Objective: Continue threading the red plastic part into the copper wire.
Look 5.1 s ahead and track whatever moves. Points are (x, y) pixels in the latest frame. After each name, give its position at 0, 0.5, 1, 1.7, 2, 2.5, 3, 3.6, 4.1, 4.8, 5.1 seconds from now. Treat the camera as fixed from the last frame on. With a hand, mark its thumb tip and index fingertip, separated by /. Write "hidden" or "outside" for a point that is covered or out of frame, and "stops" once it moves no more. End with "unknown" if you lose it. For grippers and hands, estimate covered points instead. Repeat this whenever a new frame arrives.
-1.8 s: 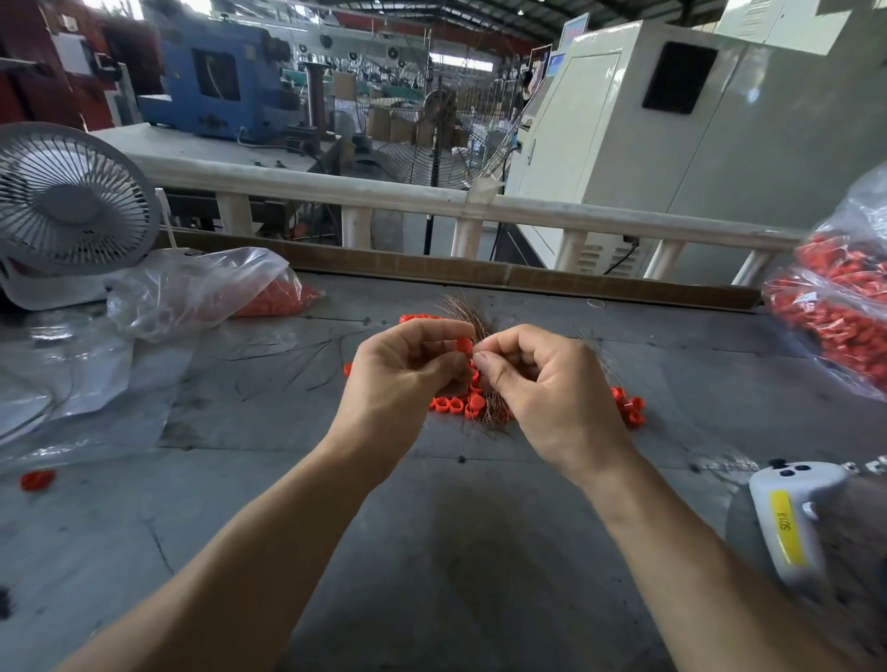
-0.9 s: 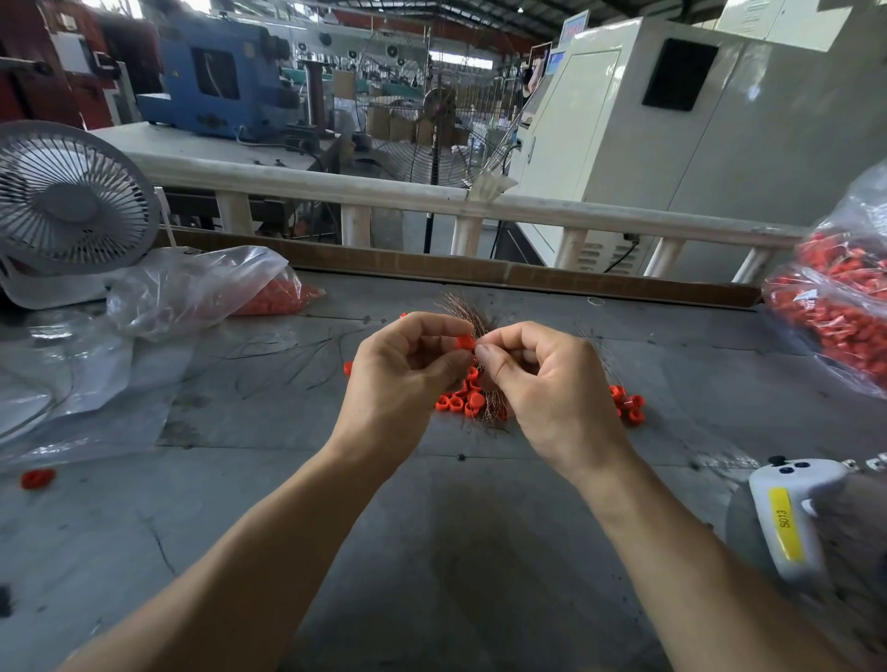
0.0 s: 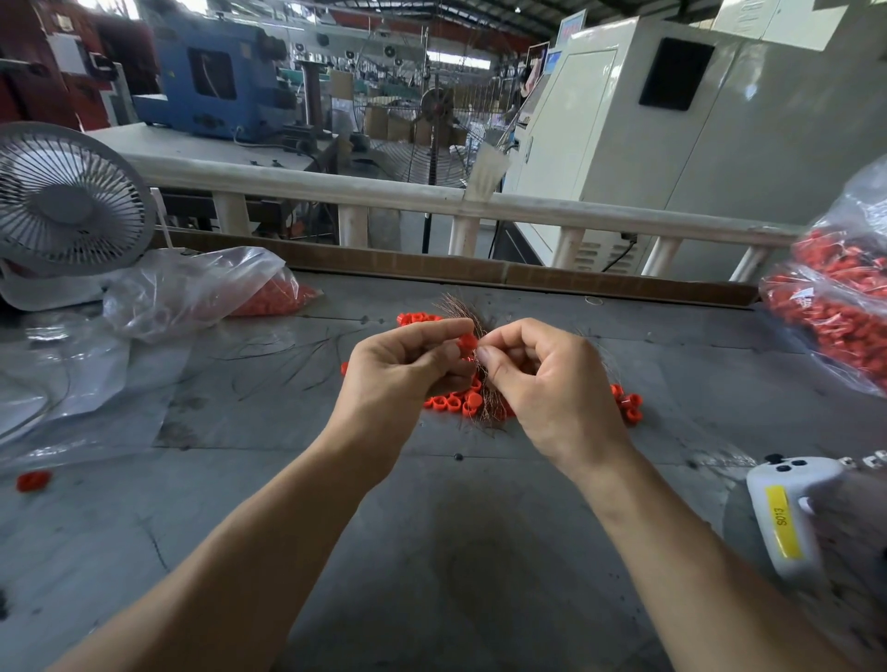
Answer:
red plastic cap: (467, 342) (471, 344) (470, 337) (454, 331) (450, 332) (435, 325) (445, 330) (456, 336) (459, 332) (471, 340) (472, 339)
left hand: (451, 353)/(466, 329) (452, 353)/(467, 332) (456, 345)/(469, 331) (440, 337)/(453, 333) (434, 337)/(446, 334) (421, 332)/(432, 328) (423, 336)/(433, 334) (443, 340)/(453, 337) (449, 337)/(456, 330) (467, 347)/(472, 336) (465, 346)/(473, 337)
right hand: (481, 347)/(478, 355) (481, 348)/(478, 354) (489, 340)/(477, 351) (535, 348)/(530, 350) (536, 386)/(538, 396) (507, 394)/(513, 395) (515, 399)/(528, 399) (492, 340)/(493, 337) (483, 340)/(487, 346) (479, 348)/(481, 344) (480, 349)/(479, 343)

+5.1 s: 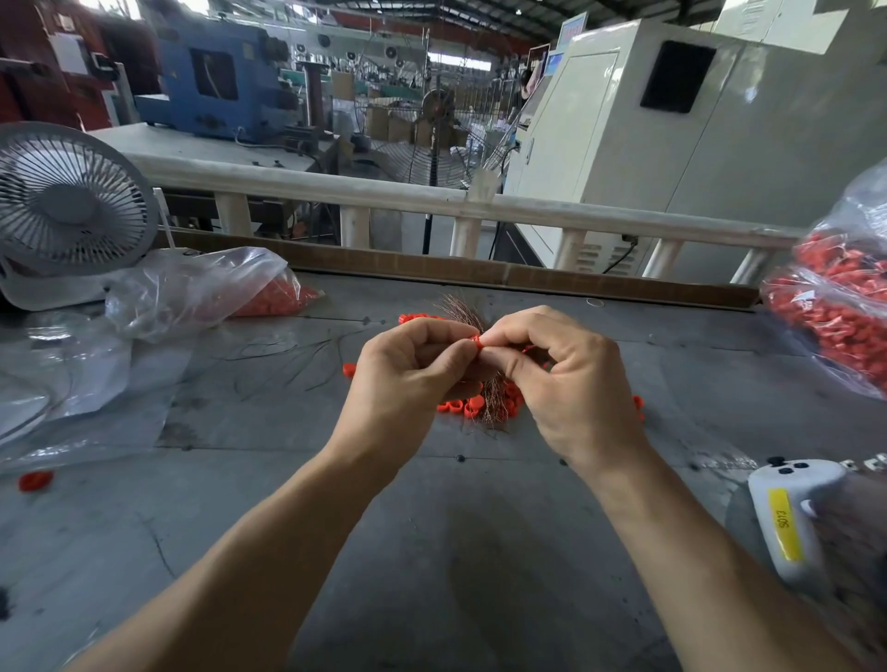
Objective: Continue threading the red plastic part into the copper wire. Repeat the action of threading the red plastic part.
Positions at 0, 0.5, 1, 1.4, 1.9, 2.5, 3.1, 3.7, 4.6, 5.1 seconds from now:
red plastic cap: (475, 341) (468, 343) (468, 348) (474, 346) (472, 340) (461, 364) hidden hidden hidden hidden
thin copper wire: hidden hidden hidden hidden (470, 305) (440, 355) (597, 356) hidden hidden hidden
small red plastic plug: (480, 341) (471, 343) (471, 348) (477, 346) (472, 340) (464, 364) hidden hidden hidden hidden
thin copper wire: hidden hidden hidden hidden hidden hidden hidden hidden (498, 377) (579, 388)
left hand: (468, 348)/(476, 339) (459, 343)/(472, 349) (459, 350)/(473, 354) (458, 346)/(473, 354) (453, 343)/(466, 341) (433, 340)/(448, 358) (409, 372)/(417, 387) (500, 422)/(465, 423) (453, 357)/(456, 382) (409, 383)/(417, 376)
right hand: (483, 351)/(482, 345) (475, 350)/(472, 342) (470, 359)/(470, 347) (479, 346)/(482, 350) (469, 347)/(467, 328) (454, 372)/(452, 357) (597, 394)/(598, 385) (502, 389)/(503, 385) (503, 347)/(498, 351) (608, 295)/(595, 298)

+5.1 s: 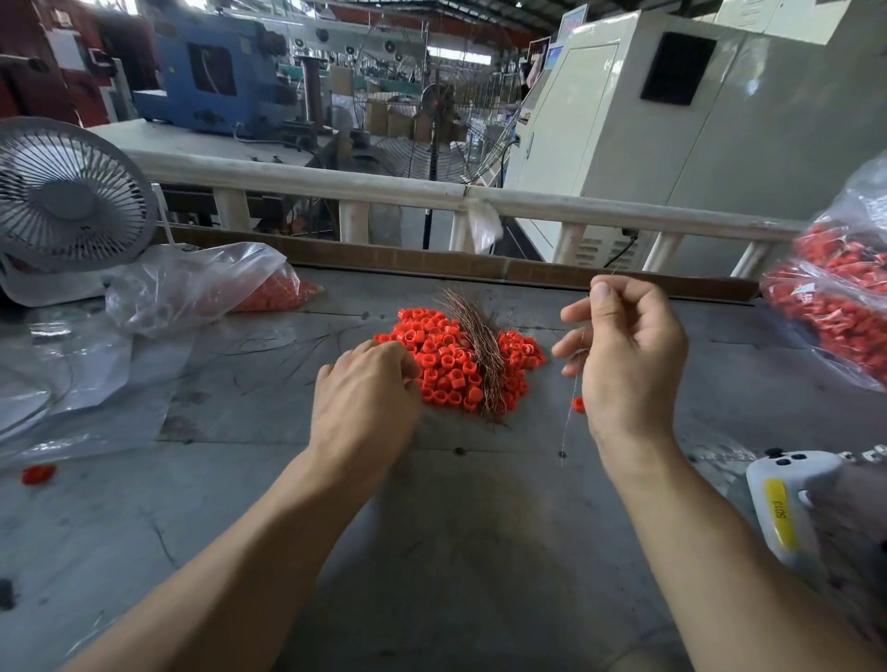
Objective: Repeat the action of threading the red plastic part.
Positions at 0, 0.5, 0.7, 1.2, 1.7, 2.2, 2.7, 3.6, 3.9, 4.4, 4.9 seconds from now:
red plastic cap: hidden hidden hidden (459, 341) (462, 338) (464, 332) (466, 334) (472, 334) (475, 338) (477, 332) (465, 319)
thin copper wire: (577, 381) (541, 350) (531, 343) (483, 338) (477, 340) (476, 339) (478, 341) (485, 337) (487, 339) (490, 333) (484, 327)
left hand: (408, 376)/(416, 370) (431, 389)/(430, 384) (426, 385)/(426, 386) (460, 358)/(462, 331) (468, 354)/(466, 329) (467, 347)/(464, 326) (469, 349)/(466, 325) (461, 345)/(469, 329) (465, 347)/(474, 333) (460, 345)/(471, 325) (452, 328)/(463, 318)
right hand: (606, 287)/(593, 291) (536, 320)/(529, 329) (537, 328)/(520, 332) (489, 332)/(483, 333) (482, 337)/(477, 340) (481, 339)/(475, 343) (481, 339)/(476, 344) (490, 332)/(483, 339) (490, 338)/(486, 346) (493, 332)/(489, 341) (496, 333)/(470, 339)

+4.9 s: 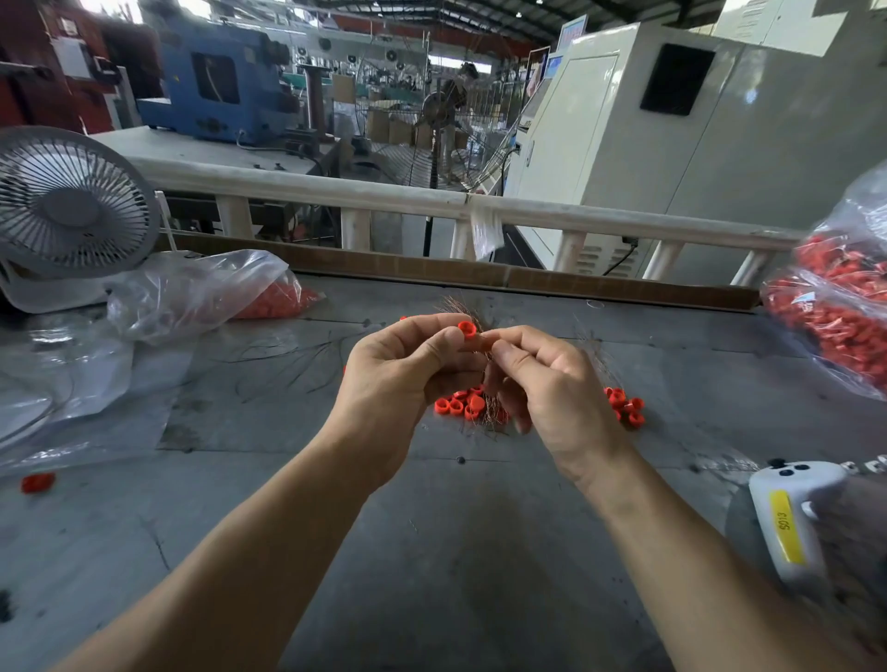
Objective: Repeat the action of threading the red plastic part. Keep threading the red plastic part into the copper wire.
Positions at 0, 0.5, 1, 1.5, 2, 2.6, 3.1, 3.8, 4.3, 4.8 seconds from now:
red plastic cap: (467, 328) (446, 325) (440, 326) (452, 333) (464, 340) (473, 341) stops
small red plastic plug: hidden hidden hidden (505, 347) (482, 345) (478, 342) (475, 342) stops
left hand: (454, 337)/(465, 328) (434, 330)/(443, 328) (428, 333)/(436, 333) (439, 334)/(446, 336) (455, 345)/(462, 344) (464, 351)/(469, 341) (461, 347)/(470, 344) (459, 344)/(473, 354) stops
right hand: (499, 343)/(473, 348) (530, 340)/(527, 332) (520, 381)/(530, 394) (508, 352)/(511, 354) (486, 349)/(485, 349) (481, 350)/(480, 340) (478, 351)/(474, 340) (478, 352)/(475, 343) (467, 348)/(472, 342) (476, 353)/(475, 343)

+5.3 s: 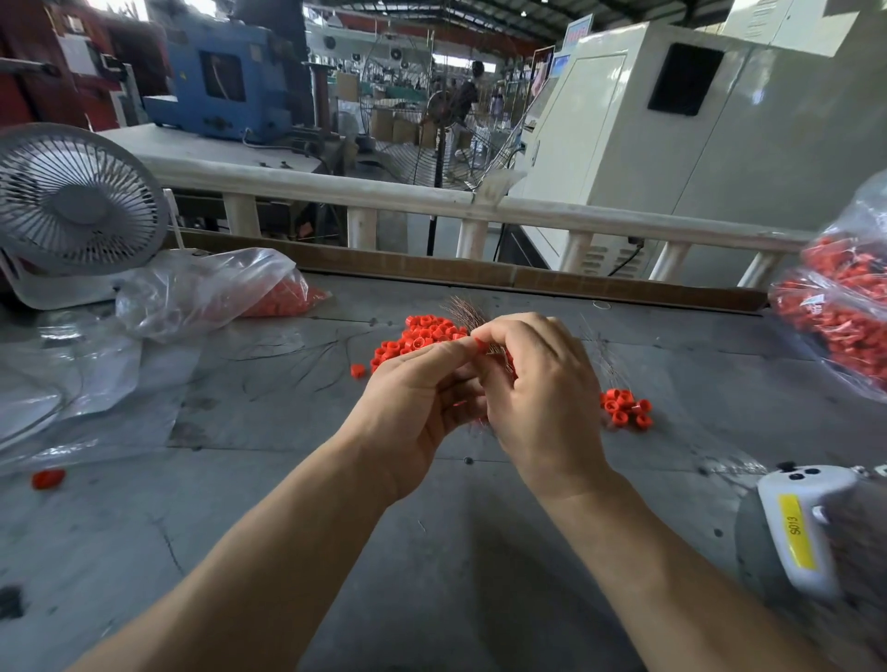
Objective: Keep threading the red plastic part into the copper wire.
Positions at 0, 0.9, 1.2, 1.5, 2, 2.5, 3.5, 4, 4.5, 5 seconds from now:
red plastic cap: (480, 345) (481, 342) (484, 341) (484, 338) (480, 338) (480, 340) (490, 346) (480, 349) (475, 358) (517, 350)
thin copper wire: hidden hidden hidden hidden hidden hidden hidden hidden (458, 349) (482, 350)
small red plastic plug: (481, 345) (482, 342) (485, 341) (485, 338) (481, 338) (482, 340) (491, 346) (482, 349) (476, 358) (519, 350)
left hand: (473, 345)/(487, 350) (468, 346)/(482, 350) (467, 344)/(484, 353) (480, 347)/(489, 350) (475, 352)/(488, 341) (475, 350)/(488, 341) (466, 344)/(488, 359) (461, 345)/(476, 349) (464, 351)/(464, 356) (438, 343)/(447, 355)
right hand: (480, 345)/(479, 340) (487, 350)/(486, 338) (478, 349)/(485, 339) (484, 346)/(488, 340) (497, 344)/(489, 339) (499, 342)/(491, 335) (494, 344)/(501, 348) (471, 357)/(481, 342) (472, 368)/(465, 345) (512, 359)/(512, 342)

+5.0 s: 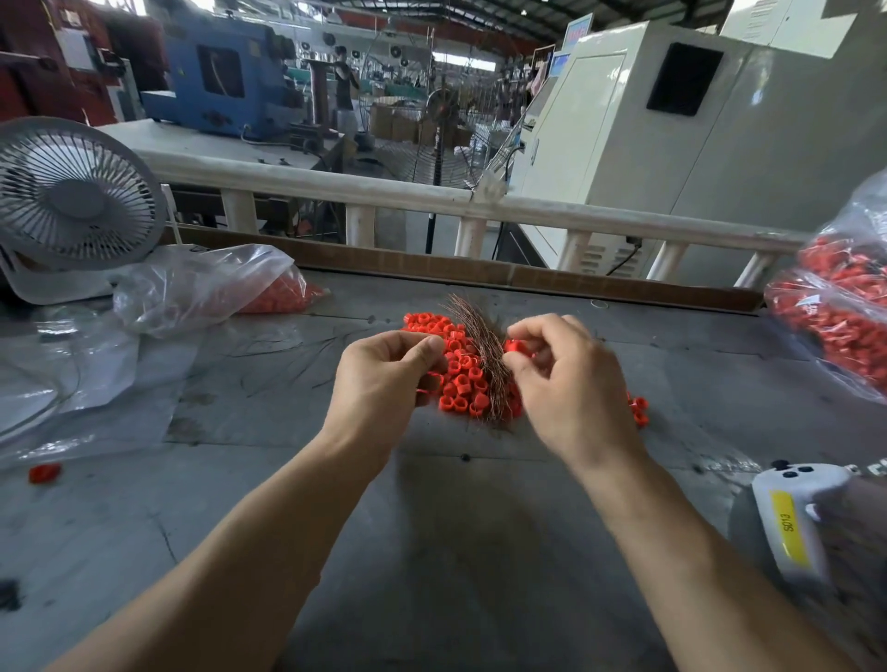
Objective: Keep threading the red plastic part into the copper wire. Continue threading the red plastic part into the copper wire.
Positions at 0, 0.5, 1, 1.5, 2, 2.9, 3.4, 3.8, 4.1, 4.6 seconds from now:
thin copper wire: (480, 348) (606, 357) hidden hidden hidden hidden hidden hidden hidden hidden
thin copper wire: hidden hidden hidden (489, 375) (485, 348) (476, 351) (483, 348) stops
left hand: (435, 340)/(444, 352) (409, 366)/(413, 358) (412, 375)/(420, 366) (409, 374)/(417, 357) (410, 375)/(417, 360) (459, 355)/(472, 330) (464, 352)/(480, 328) (467, 359)/(483, 331) (467, 359)/(475, 338) (461, 354)/(474, 331)
right hand: (508, 357)/(509, 339) (607, 390)/(611, 378) (502, 392)/(496, 370) (491, 373)/(492, 373) (495, 335)/(479, 335) (485, 346)/(483, 342) (489, 347)/(486, 341) (483, 354)/(480, 350) (485, 355)/(482, 356) (486, 355)/(484, 358)

